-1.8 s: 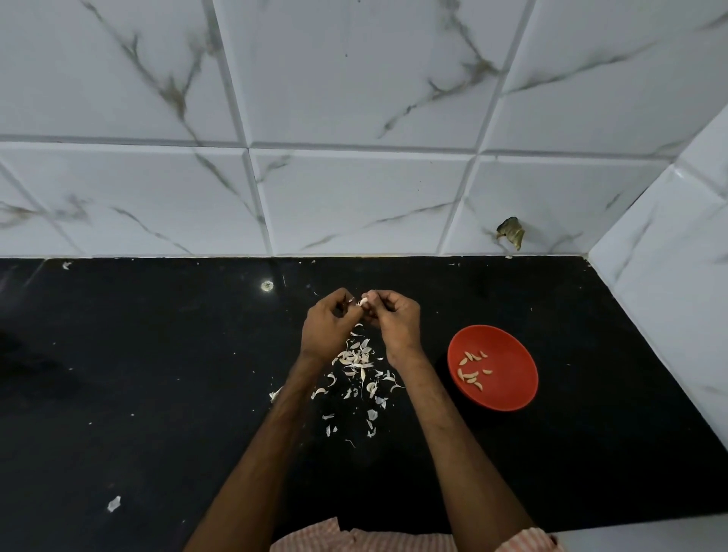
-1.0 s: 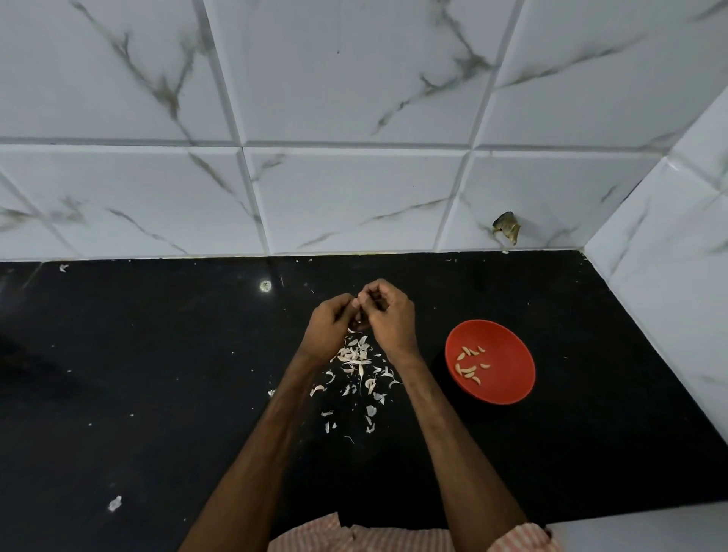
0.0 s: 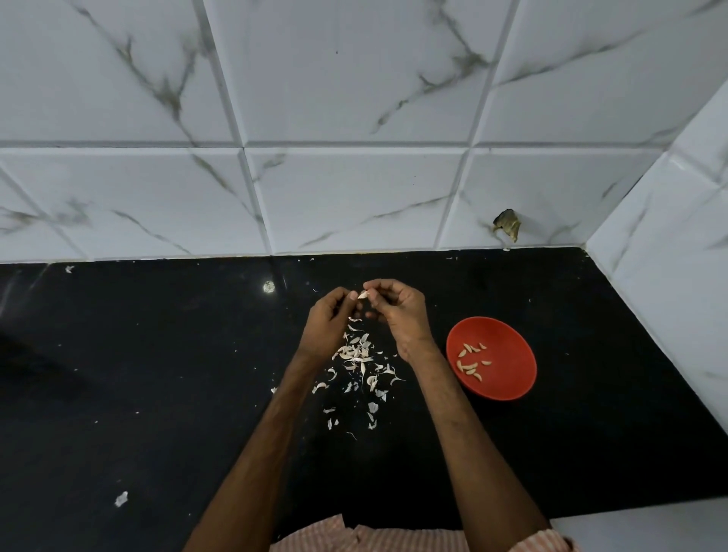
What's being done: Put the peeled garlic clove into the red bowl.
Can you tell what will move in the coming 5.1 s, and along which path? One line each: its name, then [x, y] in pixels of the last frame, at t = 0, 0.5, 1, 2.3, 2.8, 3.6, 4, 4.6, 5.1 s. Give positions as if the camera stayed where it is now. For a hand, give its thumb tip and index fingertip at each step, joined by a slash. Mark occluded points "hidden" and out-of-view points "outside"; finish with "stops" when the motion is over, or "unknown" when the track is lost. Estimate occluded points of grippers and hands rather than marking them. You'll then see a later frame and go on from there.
small garlic clove: [363, 295] [365, 298] [367, 302] [357, 278] [365, 280] stops
left hand: [355, 297]/[360, 308] [358, 301]/[359, 301] [359, 306]/[363, 303] [354, 282]/[359, 283] [363, 286]/[357, 286] stops
right hand: [368, 295]/[365, 287] [368, 300]/[370, 293] [367, 308]/[372, 288] [380, 284]/[372, 281] [370, 283]/[367, 284] stops

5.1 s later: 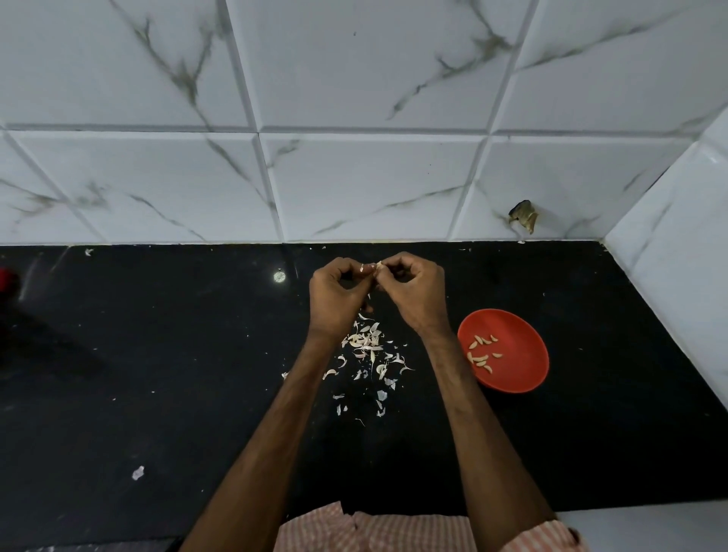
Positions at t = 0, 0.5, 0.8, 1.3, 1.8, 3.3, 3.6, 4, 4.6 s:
small garlic clove: [378, 266] [375, 265] [370, 266] [365, 268] [359, 274] [358, 271] [354, 268] [353, 264] [346, 258]
left hand: [374, 276]/[370, 276] [371, 272]/[370, 271] [366, 269]/[365, 272] [356, 268]/[355, 271] [353, 271]/[349, 275] [348, 276]/[353, 272] [345, 272]/[349, 267] [350, 272]/[351, 269] [343, 267]/[345, 268]
right hand: [381, 271]/[376, 270] [376, 267]/[373, 267] [370, 268]/[370, 268] [366, 270]/[369, 271] [361, 274]/[361, 275] [359, 276]/[359, 279] [358, 272]/[357, 274] [362, 268]/[358, 271] [371, 267]/[360, 271]

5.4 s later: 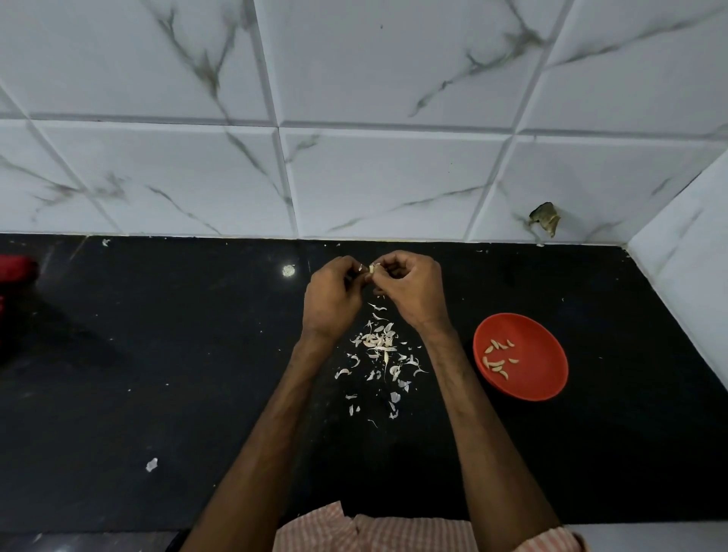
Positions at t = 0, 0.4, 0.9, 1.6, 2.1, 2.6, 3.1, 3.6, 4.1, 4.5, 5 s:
small garlic clove: [371, 269] [372, 262] [365, 261] [349, 251] [361, 250] [486, 305] [516, 338] hidden hidden hidden hidden
small garlic clove: hidden hidden hidden hidden hidden hidden hidden hidden hidden [377, 344] [374, 329]
left hand: [366, 275]/[361, 278] [368, 271]/[369, 274] [363, 267]/[365, 255] [347, 260]/[344, 252] [362, 261]/[354, 257] [473, 306]/[474, 300] [489, 321]/[491, 318] [404, 342]/[404, 354] [357, 355]/[356, 362] [376, 343]/[374, 359] [374, 332]/[369, 341]
right hand: [374, 271]/[373, 270] [376, 265]/[375, 265] [373, 263]/[369, 263] [370, 306]/[373, 306] [385, 268]/[379, 265] [524, 284]/[480, 270] [562, 320]/[516, 308] [455, 325]/[453, 323] [392, 368]/[382, 360] [386, 349]/[385, 347] [380, 331]/[376, 326]

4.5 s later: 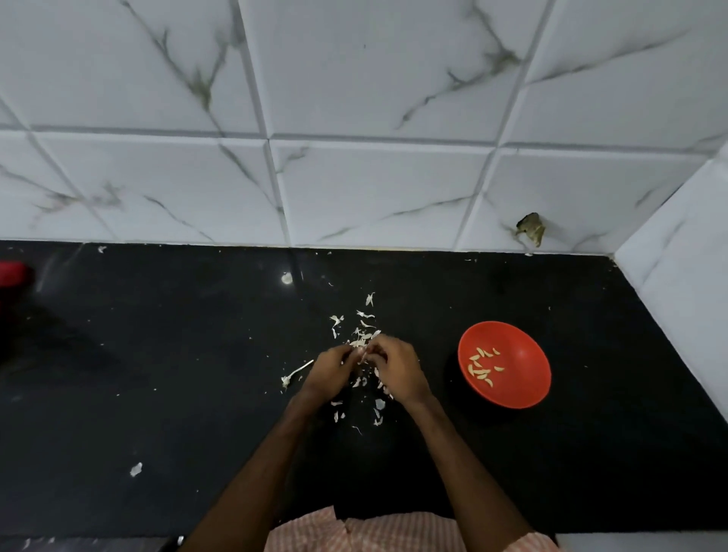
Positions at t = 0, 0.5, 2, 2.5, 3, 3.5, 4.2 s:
small garlic clove: [362, 351] [358, 336] hidden [357, 313] [355, 301] [354, 295] [353, 291]
left hand: [361, 350]/[359, 366] [358, 339]/[354, 348] [355, 326]/[357, 324] [354, 314]/[352, 331] [346, 302]/[353, 322] stops
right hand: [371, 356]/[369, 354] [364, 338]/[360, 333] [361, 328]/[366, 345] [357, 312]/[355, 330] [362, 309]/[357, 326] [352, 294]/[357, 303] [356, 292]/[351, 291]

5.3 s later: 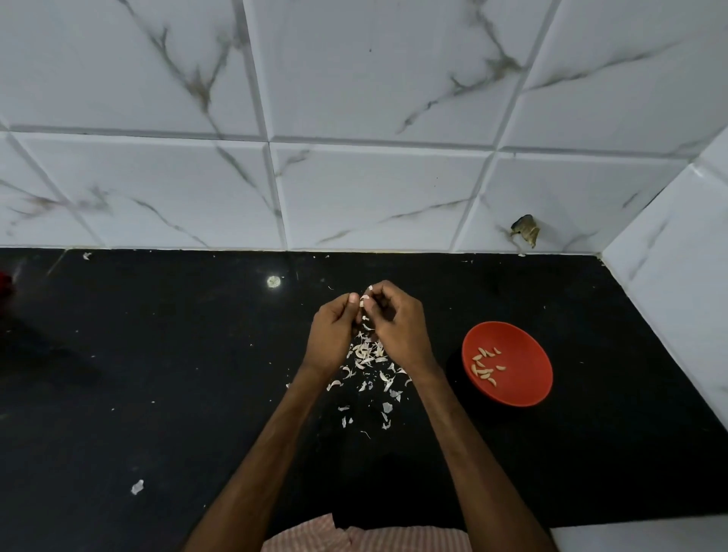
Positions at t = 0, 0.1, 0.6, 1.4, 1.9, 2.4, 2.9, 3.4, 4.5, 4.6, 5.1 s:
small garlic clove: [364, 298] [364, 294] [364, 296] [368, 294] [356, 290] [357, 293] [356, 299] [350, 292] hidden hidden [364, 289]
left hand: [354, 294]/[357, 322] [357, 294]/[357, 322] [356, 293]/[357, 313] [358, 285]/[361, 312] [344, 280]/[347, 304] [345, 281]/[343, 305] [350, 281]/[346, 302] [340, 277]/[344, 300] [364, 287]/[359, 306] [358, 281]/[354, 306] [357, 276]/[358, 304]
right hand: [366, 301]/[364, 303] [367, 295]/[367, 304] [370, 287]/[366, 317] [373, 279]/[376, 293] [365, 291]/[357, 289] [359, 297]/[359, 305] [360, 299]/[354, 301] [357, 285]/[355, 278] [374, 278]/[369, 308] [369, 277]/[374, 306] [364, 292]/[367, 293]

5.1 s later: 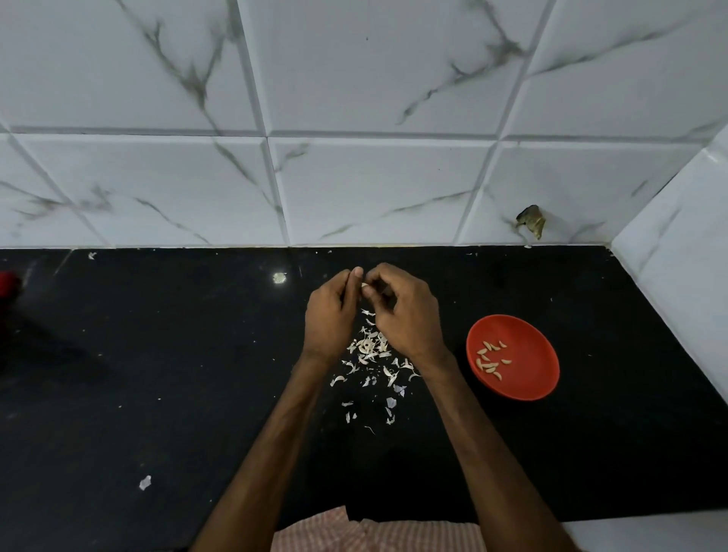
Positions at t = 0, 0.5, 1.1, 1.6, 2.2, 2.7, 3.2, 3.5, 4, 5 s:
left hand: [356, 271]/[357, 300] [364, 280]/[361, 293] [346, 275]/[361, 289] [349, 286]/[350, 275] [361, 280]/[360, 271] [355, 277]/[356, 273] [355, 279]/[356, 276] [356, 282]/[355, 278] stops
right hand: [364, 288]/[367, 288] [375, 270]/[368, 300] [363, 291]/[363, 276] [374, 280]/[377, 275] [368, 282]/[373, 278] [370, 278]/[369, 280] [370, 276]/[369, 278] [371, 275]/[369, 277] [372, 274]/[373, 272] [375, 284]/[371, 282]

